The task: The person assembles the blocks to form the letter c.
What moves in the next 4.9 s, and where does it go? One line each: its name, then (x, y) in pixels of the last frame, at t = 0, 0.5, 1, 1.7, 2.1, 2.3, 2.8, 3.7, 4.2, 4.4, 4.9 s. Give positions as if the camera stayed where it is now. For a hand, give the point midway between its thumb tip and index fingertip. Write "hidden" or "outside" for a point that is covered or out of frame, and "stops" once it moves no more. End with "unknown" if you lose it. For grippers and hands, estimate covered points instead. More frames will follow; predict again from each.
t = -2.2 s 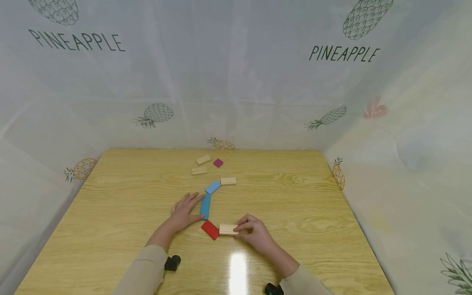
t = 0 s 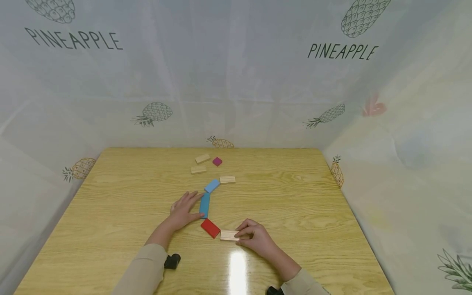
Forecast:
right hand: (235, 244) (235, 245) (235, 244) (235, 245) (235, 245) (235, 244) (235, 245) (231, 210) (217, 190) (212, 185) (203, 177)

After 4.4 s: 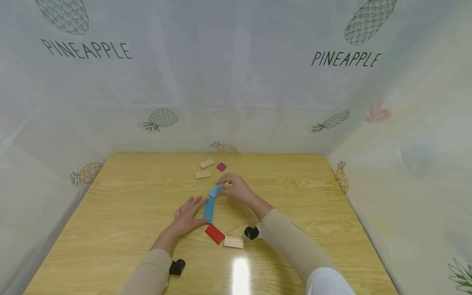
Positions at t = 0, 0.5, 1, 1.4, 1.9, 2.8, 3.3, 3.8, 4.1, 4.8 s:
plain wooden block: (203, 175) (203, 175) (203, 175) (203, 174) (203, 174) (211, 176) (218, 178) (229, 179) (233, 180) (245, 182)
right hand: (217, 190) (207, 182) (204, 180) (203, 179) (204, 179) (212, 178) (219, 180) (230, 182) (235, 183) (247, 186)

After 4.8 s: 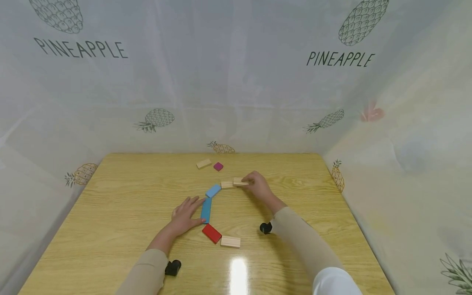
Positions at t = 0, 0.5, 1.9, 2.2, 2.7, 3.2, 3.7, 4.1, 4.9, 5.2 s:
right hand: (243, 186) (247, 188) (247, 190) (247, 190) (246, 189) (246, 189) (245, 184) (236, 179) (215, 174) (209, 172)

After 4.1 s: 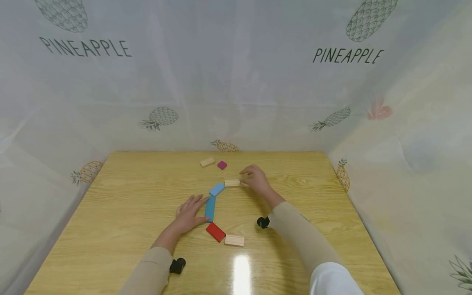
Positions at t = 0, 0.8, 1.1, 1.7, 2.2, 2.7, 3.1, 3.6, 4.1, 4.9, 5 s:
plain wooden block: (207, 161) (207, 161) (207, 161) (207, 161) (205, 164) (205, 166) (206, 169) (207, 170) (214, 172) (229, 184) (230, 186)
right hand: (241, 178) (219, 172) (213, 171) (203, 171) (200, 170) (202, 170) (202, 173) (203, 173) (211, 174) (225, 186) (226, 188)

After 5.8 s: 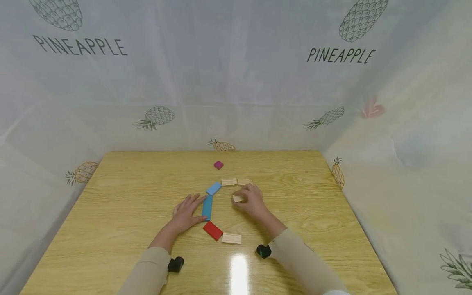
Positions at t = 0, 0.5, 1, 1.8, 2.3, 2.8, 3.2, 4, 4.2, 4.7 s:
plain wooden block: (238, 198) (245, 209) (250, 218) (253, 230) (251, 236) stops
right hand: (234, 202) (240, 213) (243, 222) (247, 235) (245, 243) stops

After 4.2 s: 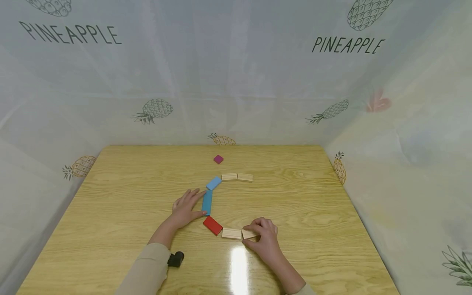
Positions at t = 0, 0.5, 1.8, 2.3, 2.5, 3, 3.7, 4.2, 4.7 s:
right hand: (243, 240) (243, 239) (249, 197) (235, 178) (230, 172) (221, 165) (214, 165) stops

